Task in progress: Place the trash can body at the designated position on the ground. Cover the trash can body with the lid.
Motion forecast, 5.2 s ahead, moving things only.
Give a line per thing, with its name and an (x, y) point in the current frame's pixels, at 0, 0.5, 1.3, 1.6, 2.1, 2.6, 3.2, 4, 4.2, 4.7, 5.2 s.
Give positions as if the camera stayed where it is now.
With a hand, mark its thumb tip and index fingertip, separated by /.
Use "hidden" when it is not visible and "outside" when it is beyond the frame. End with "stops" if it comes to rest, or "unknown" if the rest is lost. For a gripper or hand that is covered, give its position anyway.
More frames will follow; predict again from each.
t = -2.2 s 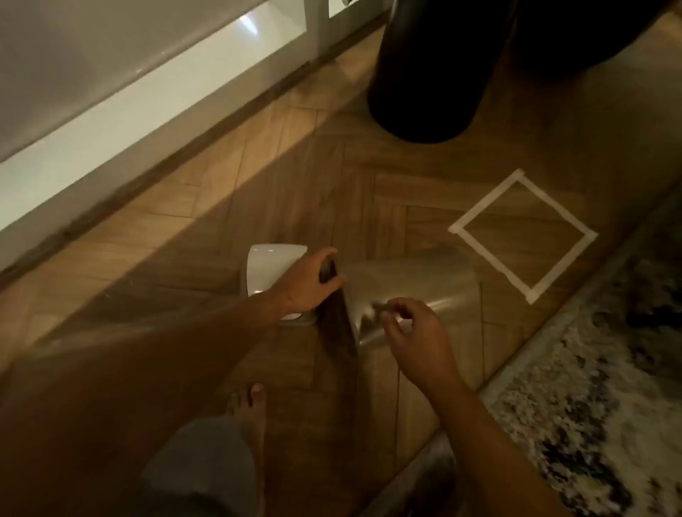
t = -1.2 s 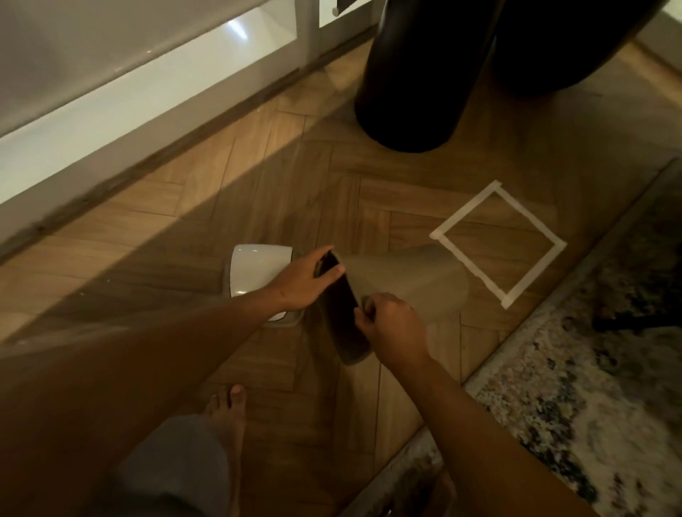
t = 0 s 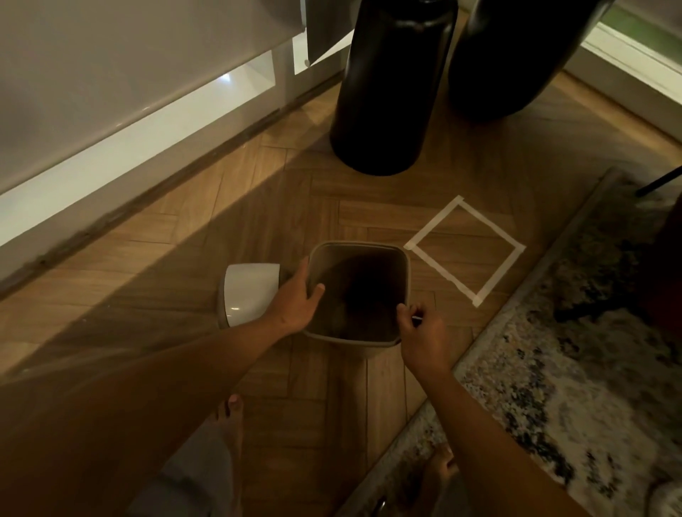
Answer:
beige trash can body: (358, 295) (370, 308) (374, 310) (387, 313) (414, 314) (423, 316) (423, 313) (415, 320) stops
left hand: (325, 284)/(315, 253) (342, 302)/(334, 256) (350, 357)/(335, 273) (355, 349)/(354, 270) (381, 341)/(382, 271) (383, 341)/(388, 272) (383, 320)/(384, 269) (231, 277)/(224, 268) (229, 288)/(223, 277) (240, 304)/(223, 291) (229, 295)/(219, 293)
right hand: (403, 304)/(402, 321) (416, 328)/(417, 333) (369, 368)/(420, 308) (370, 365)/(426, 320) (390, 362)/(463, 332) (399, 365)/(472, 337) (408, 338)/(468, 315) (267, 284)/(299, 254) (263, 292)/(293, 266) (262, 321)/(287, 293) (265, 307)/(279, 293)

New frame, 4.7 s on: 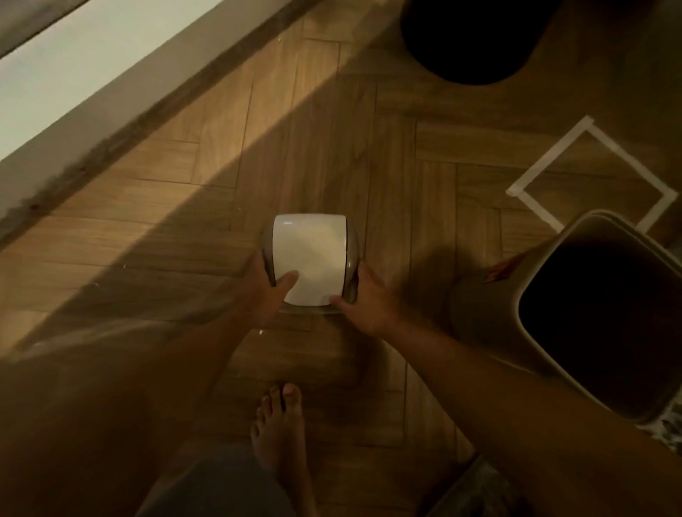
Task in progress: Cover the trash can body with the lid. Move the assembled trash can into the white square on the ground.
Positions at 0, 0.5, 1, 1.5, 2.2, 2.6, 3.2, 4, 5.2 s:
beige and white swing lid: (310, 261) (309, 260) (333, 228) (449, 198) outside outside (675, 322) (640, 312) outside
left hand: (296, 272)/(270, 252) (283, 262)/(267, 256) (280, 240)/(258, 213) (345, 219)/(328, 143) outside/(648, 153) (627, 300)/(611, 221) (580, 305)/(576, 234) (516, 324)/(515, 325) (618, 326)/(620, 243)
right hand: (327, 296)/(355, 256) (336, 281)/(350, 260) (389, 252)/(409, 214) (547, 253)/(588, 182) outside outside outside (623, 419)/(626, 413) outside

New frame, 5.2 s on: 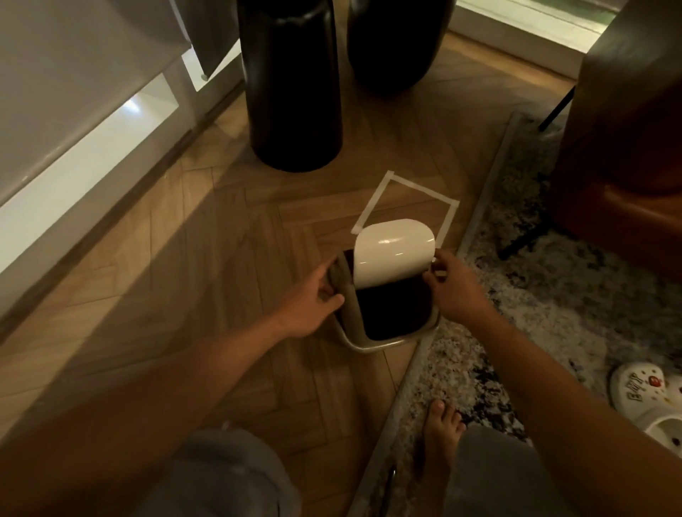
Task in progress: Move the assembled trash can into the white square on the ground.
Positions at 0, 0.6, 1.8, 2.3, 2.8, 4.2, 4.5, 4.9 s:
beige trash can body: (388, 318) (388, 318) (350, 324) (354, 323) (384, 331) (373, 320) (375, 329) (373, 339)
beige and white swing lid: (389, 277) (377, 291) (380, 294) (377, 294) (382, 290) (368, 278) (376, 282) (374, 286)
left hand: (343, 294)/(336, 253) (331, 316)/(331, 285) (327, 319)/(335, 326) (325, 313)/(330, 315) (395, 331)/(353, 258) (331, 288)/(318, 269) (356, 324)/(325, 277) (355, 342)/(320, 278)
right hand: (425, 273)/(424, 249) (357, 259)/(369, 235) (332, 260)/(334, 260) (328, 226)/(333, 225) (382, 289)/(409, 241) (398, 317)/(423, 286) (390, 331)/(425, 303) (382, 330)/(431, 291)

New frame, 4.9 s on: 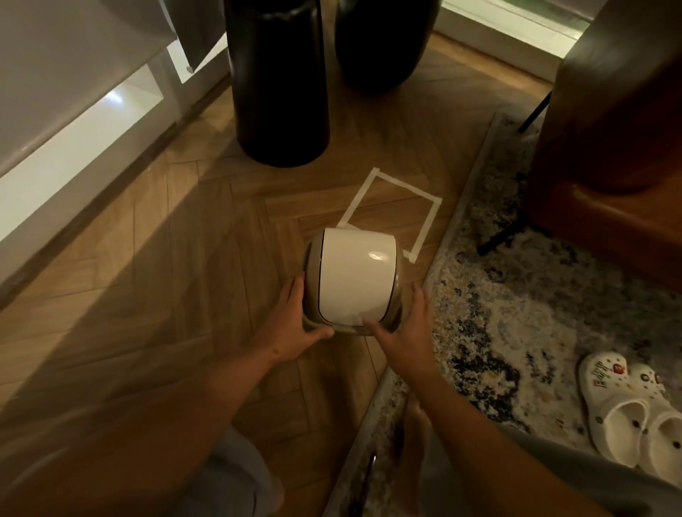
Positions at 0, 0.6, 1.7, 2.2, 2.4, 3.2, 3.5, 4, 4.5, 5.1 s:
beige trash can body: (352, 325) (353, 329) (380, 258) (391, 233) (395, 226) (414, 188) (414, 188) (414, 187) (411, 192) (407, 202)
beige and white swing lid: (356, 277) (363, 282) (393, 207) (408, 182) (413, 173) (433, 137) (434, 136) (432, 137) (430, 140) (425, 150)
left hand: (337, 331)/(304, 269) (339, 326)/(313, 269) (370, 248)/(351, 205) (380, 218)/(364, 177) (385, 208)/(370, 168) (409, 168)/(394, 131) (411, 168)/(396, 127) (393, 151)/(386, 141) (386, 160)/(380, 145) (380, 171)/(376, 155)
right hand: (363, 319)/(411, 283) (350, 339)/(401, 287) (386, 249)/(427, 217) (399, 219)/(442, 192) (403, 211)/(443, 183) (423, 172)/(461, 149) (422, 172)/(463, 149) (451, 170)/(465, 172) (446, 183)/(452, 178) (443, 193)/(450, 187)

